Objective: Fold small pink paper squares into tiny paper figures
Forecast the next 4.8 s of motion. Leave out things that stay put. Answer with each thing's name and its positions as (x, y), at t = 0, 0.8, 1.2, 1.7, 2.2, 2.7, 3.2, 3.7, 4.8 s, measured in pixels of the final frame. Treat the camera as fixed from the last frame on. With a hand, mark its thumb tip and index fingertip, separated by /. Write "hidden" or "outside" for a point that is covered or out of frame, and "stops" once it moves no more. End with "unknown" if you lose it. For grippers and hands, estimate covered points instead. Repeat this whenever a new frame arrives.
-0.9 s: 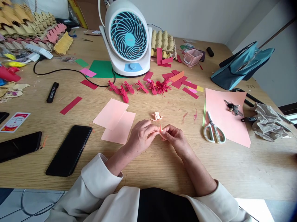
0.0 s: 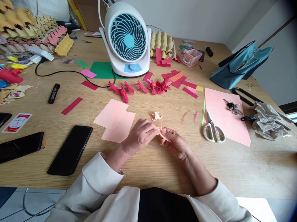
small pink folded paper figure: (162, 133) (163, 132) (162, 133) (162, 134) (162, 129) (160, 130) (158, 129) (156, 128) (157, 135)
left hand: (157, 133)/(159, 133) (159, 135)/(163, 133) (159, 136)/(160, 138) (157, 137)/(160, 137) (158, 133)/(157, 133) (160, 131)/(154, 134) (158, 130)/(152, 132) (161, 130)/(162, 131) (162, 134)/(158, 142)

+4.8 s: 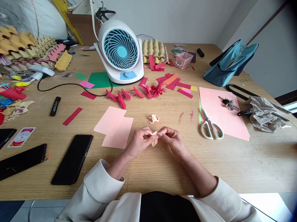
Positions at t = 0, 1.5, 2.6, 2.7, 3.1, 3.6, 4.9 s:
left hand: (159, 135)/(157, 144) (161, 142)/(161, 144) (158, 135)/(156, 140) (157, 134)/(156, 138) (157, 132)/(153, 140) (157, 132)/(154, 140) (159, 134)/(155, 141)

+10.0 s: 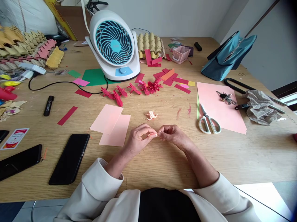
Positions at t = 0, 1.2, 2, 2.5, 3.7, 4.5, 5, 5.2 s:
right hand: (156, 134)/(159, 137) (156, 133)/(158, 137) (156, 134)/(158, 137) (156, 133)/(157, 137) (160, 131)/(161, 135) (159, 134)/(157, 135) (159, 133)/(158, 135) (156, 132)/(155, 132)

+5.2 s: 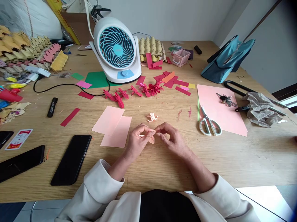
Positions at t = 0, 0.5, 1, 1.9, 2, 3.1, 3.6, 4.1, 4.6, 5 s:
small pink folded paper figure: (151, 136) (153, 138) (153, 138) (152, 134) (153, 133) (153, 133) (154, 134) (155, 132) (155, 138) (153, 131)
left hand: (155, 132)/(154, 135) (155, 130)/(154, 134) (154, 130)/(153, 133) (156, 132)/(154, 133) (156, 132)/(154, 132) (157, 132)/(154, 136) (157, 133)/(153, 138) (152, 130)/(152, 125) (155, 135)/(153, 136) (153, 131)/(150, 129)
right hand: (157, 134)/(156, 133) (151, 137)/(154, 141) (151, 137)/(153, 140) (153, 134)/(156, 138) (153, 133)/(157, 137) (156, 131)/(157, 133) (156, 130)/(157, 133) (157, 131)/(158, 134) (155, 138)/(152, 136) (153, 135)/(157, 136)

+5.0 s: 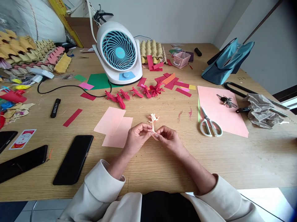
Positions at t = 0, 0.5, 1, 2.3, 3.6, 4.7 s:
small pink folded paper figure: (154, 131) (154, 131) (155, 139) (153, 139) (150, 139) (153, 136)
left hand: (154, 132)/(151, 130) (155, 131)/(153, 134) (157, 133)/(155, 135) (158, 134)/(154, 137) (157, 134)/(153, 140) (157, 136)/(159, 137)
right hand: (154, 135)/(158, 136) (153, 135)/(157, 137) (158, 131)/(157, 129) (159, 134)/(158, 136) (159, 135)/(156, 137) (157, 135)/(159, 139)

